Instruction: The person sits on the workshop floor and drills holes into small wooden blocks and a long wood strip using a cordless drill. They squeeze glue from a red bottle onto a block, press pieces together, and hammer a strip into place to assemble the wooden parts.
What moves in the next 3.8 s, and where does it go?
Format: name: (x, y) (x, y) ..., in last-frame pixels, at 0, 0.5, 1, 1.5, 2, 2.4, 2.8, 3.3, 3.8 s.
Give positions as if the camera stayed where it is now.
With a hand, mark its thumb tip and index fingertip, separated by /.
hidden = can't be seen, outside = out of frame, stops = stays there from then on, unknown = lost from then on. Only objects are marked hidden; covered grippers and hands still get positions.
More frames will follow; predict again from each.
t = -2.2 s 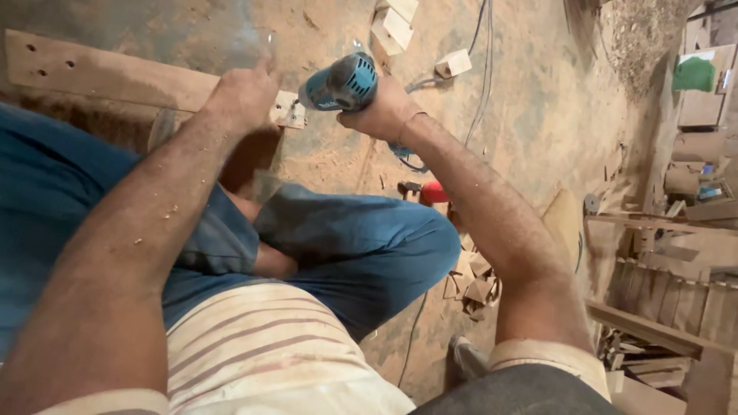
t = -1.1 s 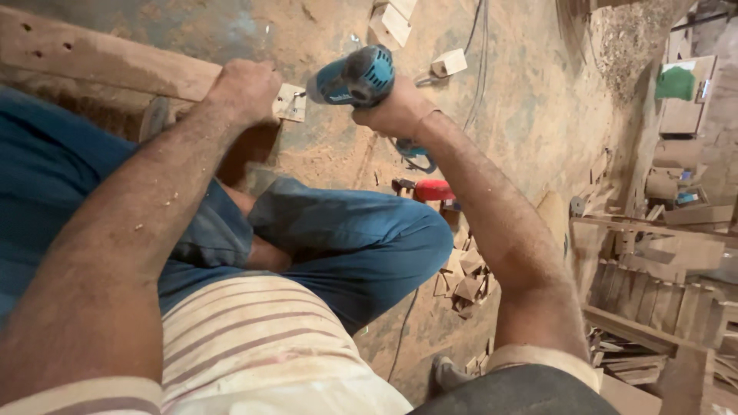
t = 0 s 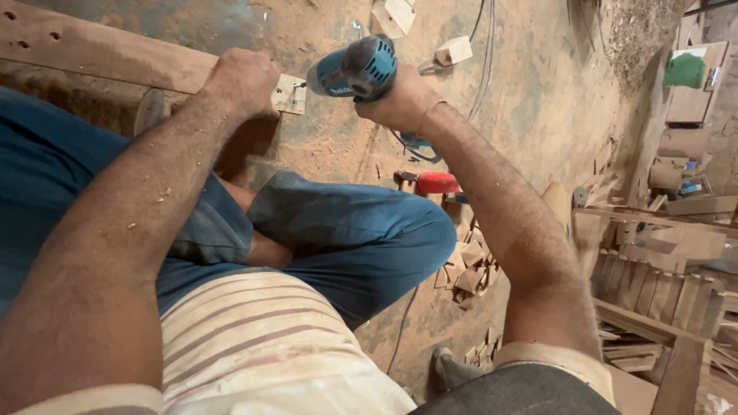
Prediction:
teal power drill: (355, 71) (351, 75) (349, 78) (344, 82) (337, 83) (357, 117) (314, 130) (371, 185) (371, 185)
long wood strip with end block: (144, 60) (146, 63) (148, 65) (147, 69) (140, 64) (139, 78) (223, 65) (212, 71) (232, 86)
left hand: (273, 95)/(266, 77) (282, 114)/(271, 81) (279, 99)/(275, 78) (275, 103)/(273, 82) (284, 121)/(271, 85) (260, 117)/(260, 80) (262, 98)/(257, 29) (234, 93)/(251, 31) (238, 113)/(256, 55)
right hand: (360, 108)/(367, 92) (359, 111)/(359, 90) (354, 114)/(350, 82) (352, 120)/(353, 97) (346, 114)/(349, 98) (336, 117)/(356, 113) (294, 134)/(310, 111) (326, 106)/(354, 72) (271, 120)/(297, 61)

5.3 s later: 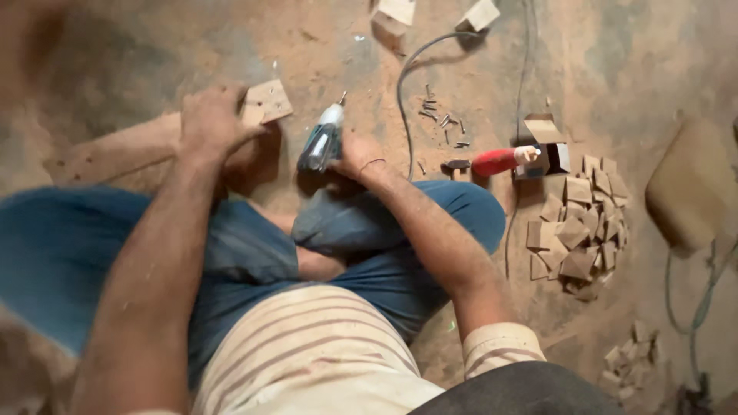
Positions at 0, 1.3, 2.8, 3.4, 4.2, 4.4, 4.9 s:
teal power drill: (323, 144) (331, 101) (314, 98) (323, 106) (323, 116) (354, 118) (317, 143)
long wood strip with end block: (164, 137) (176, 138) (182, 139) (186, 142) (175, 135) (156, 106) (159, 81)
left hand: (273, 131)/(252, 85) (286, 136)/(269, 99) (288, 138)/(268, 99) (291, 132)/(272, 105) (280, 123)/(266, 99) (257, 82)/(223, 54) (187, 51)/(185, 5)
right hand: (323, 164)/(337, 131) (344, 127)/(351, 116) (341, 127)/(335, 99) (346, 132)/(344, 109) (341, 135)/(352, 120) (356, 134)/(370, 124) (330, 160)/(331, 133)

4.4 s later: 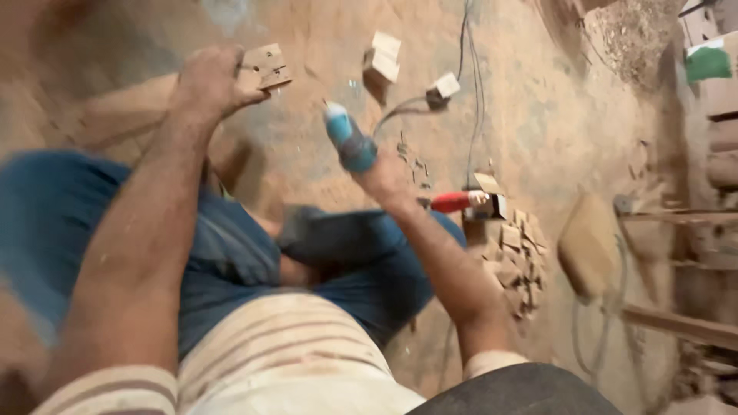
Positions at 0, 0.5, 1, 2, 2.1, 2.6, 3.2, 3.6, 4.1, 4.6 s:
teal power drill: (351, 141) (305, 161) (307, 180) stops
long wood strip with end block: (171, 98) (204, 73) (242, 88) (268, 114) (260, 110) (228, 123) (219, 145) (198, 131) (253, 125) (189, 132)
left hand: (271, 96)/(245, 67) (230, 56)/(234, 20) (260, 102)/(267, 67) (299, 154)/(305, 101) (296, 154)/(306, 103) (296, 170)/(306, 118) (294, 169)/(293, 132) (275, 155)/(272, 125) (256, 153)/(244, 117) (280, 111)/(263, 76)
right hand: (346, 157)/(358, 150) (311, 180)/(315, 156) (330, 125)/(353, 95) (322, 153)/(352, 131) (322, 155)/(359, 121) (317, 169)/(333, 127) (319, 166)/(324, 133) (396, 164)/(403, 153) (403, 160)/(404, 156) (399, 139)/(401, 137)

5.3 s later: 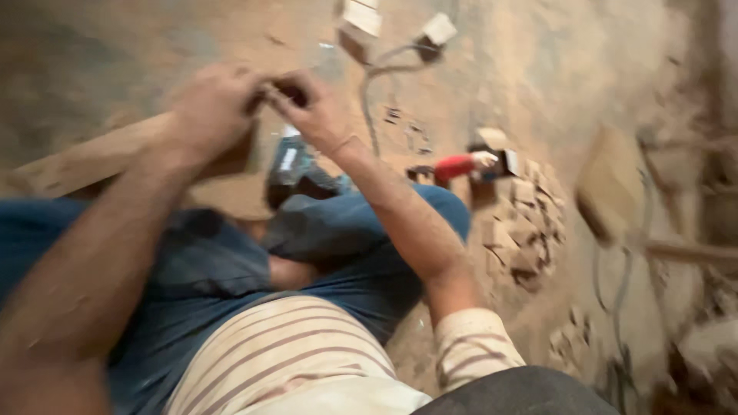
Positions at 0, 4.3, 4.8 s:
long wood strip with end block: (144, 144) (213, 116) (213, 116)
red glue bottle: (460, 166) (439, 98) (460, 165)
right hand: (267, 97)/(275, 80) (443, 116)/(447, 89) (447, 169)/(451, 160)

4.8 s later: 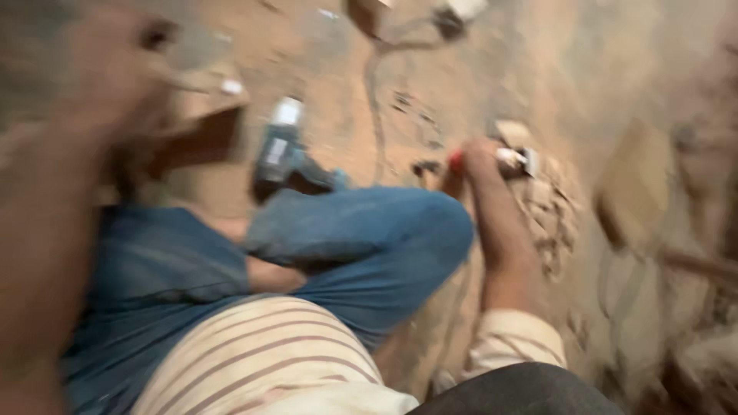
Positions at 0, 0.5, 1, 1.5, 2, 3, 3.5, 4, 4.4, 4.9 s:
long wood strip with end block: (173, 98) (173, 98) (66, 130) (68, 132) (73, 132) (79, 132) (76, 134) (69, 136) (64, 138) (68, 134)
left hand: (153, 44)/(169, 14) (184, 56)/(185, 42) (191, 88)/(194, 75) (187, 100)/(189, 82) (190, 98)/(196, 78) (193, 91)/(189, 82) (192, 91)/(188, 83) (191, 89)/(183, 79) stops
right hand: (460, 160)/(465, 150) (394, 105)/(403, 79) (244, 132)/(251, 74) (223, 129)/(237, 65) (230, 125)/(247, 70) (230, 111)/(245, 75) (227, 131)/(235, 80) (226, 105)/(234, 73) (238, 85)/(232, 72) (220, 121)/(228, 62)

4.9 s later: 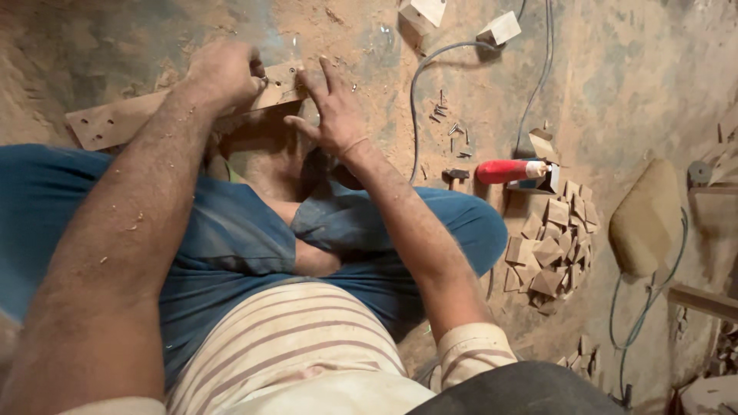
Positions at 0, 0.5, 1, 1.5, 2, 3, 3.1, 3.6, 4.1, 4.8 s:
teal power drill: (323, 165) (323, 165) (323, 165) (323, 165) (323, 165) (330, 142) (330, 142) (333, 133) (432, 99) (314, 52)
long wood strip with end block: (167, 110) (167, 112) (170, 112) (166, 112) (166, 111) (192, 100) (192, 100) (192, 100) (192, 100) (185, 98)
small metal screw: (264, 80) (265, 79) (264, 81) (264, 82) (261, 82) (264, 16) (265, 10) (257, 64) (273, 70) (274, 70)
left hand: (265, 81)/(264, 73) (266, 84)/(264, 75) (266, 84)/(264, 75) (266, 86)/(263, 76) (265, 84)/(261, 75) (275, 17)/(273, 6) (276, 8)/outside (268, 56)/(259, 45) (282, 70)/(276, 55) (282, 72)/(274, 57)
right hand: (285, 115)/(300, 63) (294, 131)/(302, 72) (292, 121)/(310, 62) (287, 124)/(298, 70) (311, 78)/(299, 67) (331, 163)/(348, 127) (329, 166)/(347, 125) (340, 153)/(350, 117) (410, 129)/(419, 102) (339, 87)/(340, 77)

